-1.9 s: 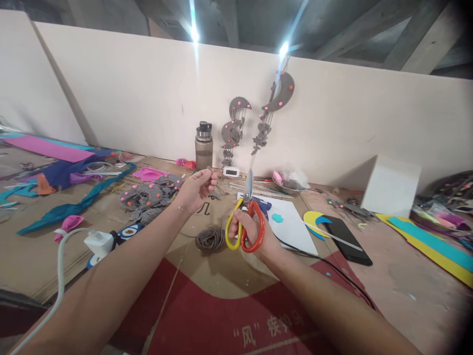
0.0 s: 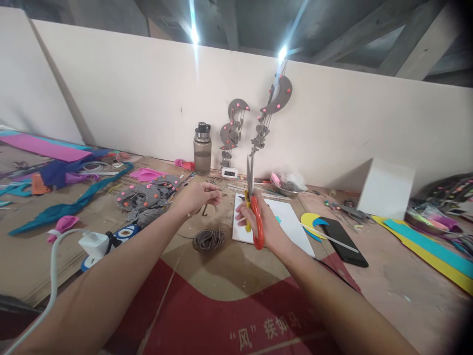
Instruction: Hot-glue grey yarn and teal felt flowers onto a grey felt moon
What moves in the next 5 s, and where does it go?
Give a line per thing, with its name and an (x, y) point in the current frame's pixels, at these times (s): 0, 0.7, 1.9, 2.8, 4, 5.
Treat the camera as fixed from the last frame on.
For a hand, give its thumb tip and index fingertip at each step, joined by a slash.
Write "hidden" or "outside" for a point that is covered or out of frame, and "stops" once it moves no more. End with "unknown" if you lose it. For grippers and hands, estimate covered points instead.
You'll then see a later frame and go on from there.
scissors with red and yellow handles: (252, 204) (235, 217) (243, 212) (232, 284) stops
short grey yarn strand: (215, 199) (215, 187) (211, 191) (206, 199) (211, 206) (220, 216)
left hand: (225, 193)/(222, 193) (221, 185)/(219, 188) (215, 183)/(213, 186) (213, 186)/(216, 189) (215, 201)/(213, 202) (217, 203)/(217, 206)
right hand: (238, 204)/(245, 201) (227, 213)/(229, 227) (232, 210)/(234, 223) unknown

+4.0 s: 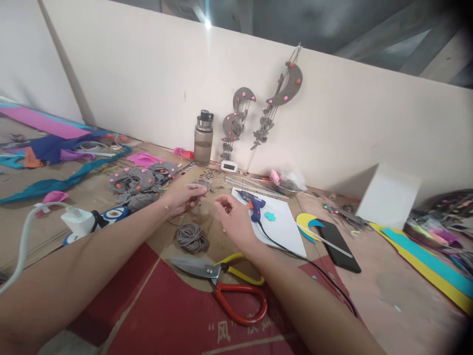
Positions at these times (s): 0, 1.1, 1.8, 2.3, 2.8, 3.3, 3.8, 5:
blue hot glue gun: (254, 203) (254, 203) (254, 203) (254, 203) (250, 200) (251, 200) (255, 190) (242, 175)
short grey yarn strand: (205, 195) (213, 206) (224, 196) (226, 199) (186, 175) (179, 176) hidden hidden
left hand: (209, 190)/(207, 192) (211, 193)/(211, 196) (224, 198)/(223, 201) (224, 202)/(222, 204) (194, 180)/(190, 182) (186, 182)/(183, 187) (191, 194)/(189, 191) (196, 193)/(200, 188)

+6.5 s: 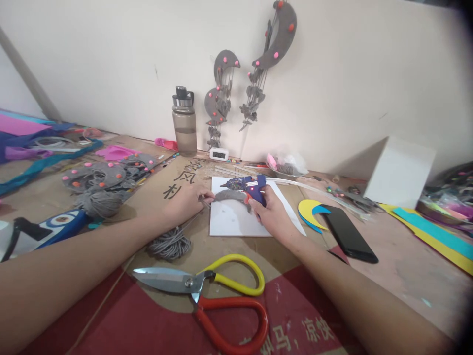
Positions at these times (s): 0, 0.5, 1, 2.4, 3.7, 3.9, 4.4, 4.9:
blue hot glue gun: (249, 185) (251, 187) (258, 184) (255, 189) (259, 193) (259, 193) (259, 193) (253, 192)
plain grey felt moon: (232, 195) (233, 195) (241, 199) (246, 202) stops
short grey yarn strand: (204, 199) (206, 195) (215, 193) (224, 193) (234, 207) (235, 207) (234, 213) (222, 207)
left hand: (213, 199)/(215, 200) (214, 198)/(212, 196) (225, 199)/(225, 196) (230, 188)/(232, 185) (248, 194)/(252, 204) (251, 199)/(254, 207) (251, 204)/(243, 208) (231, 186)/(223, 192)
right hand: (251, 199)/(253, 194) (252, 200)/(254, 196) (258, 196)/(261, 191) (262, 196)/(264, 195) (238, 209)/(238, 216) (236, 208)/(235, 219) (234, 211)/(232, 222) (258, 192)/(260, 201)

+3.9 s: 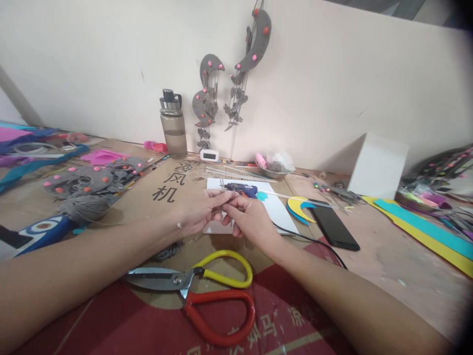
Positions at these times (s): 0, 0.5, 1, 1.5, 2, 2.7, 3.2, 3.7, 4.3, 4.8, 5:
short grey yarn strand: (222, 204) (221, 210) (210, 205) (206, 199) (209, 198) (208, 195) (209, 196) stops
left hand: (236, 195)/(241, 203) (237, 200)/(231, 205) (218, 184)/(211, 190) (214, 196)/(211, 198) (215, 199)/(214, 201) (213, 196)/(213, 200) stops
right hand: (223, 205)/(223, 216) (222, 208)/(220, 219) (245, 189)/(247, 198) (247, 200)/(256, 199) (254, 195)/(255, 197) (245, 197)/(249, 194) (245, 198)/(248, 192) (248, 197)/(250, 194) (248, 197)/(248, 194) stops

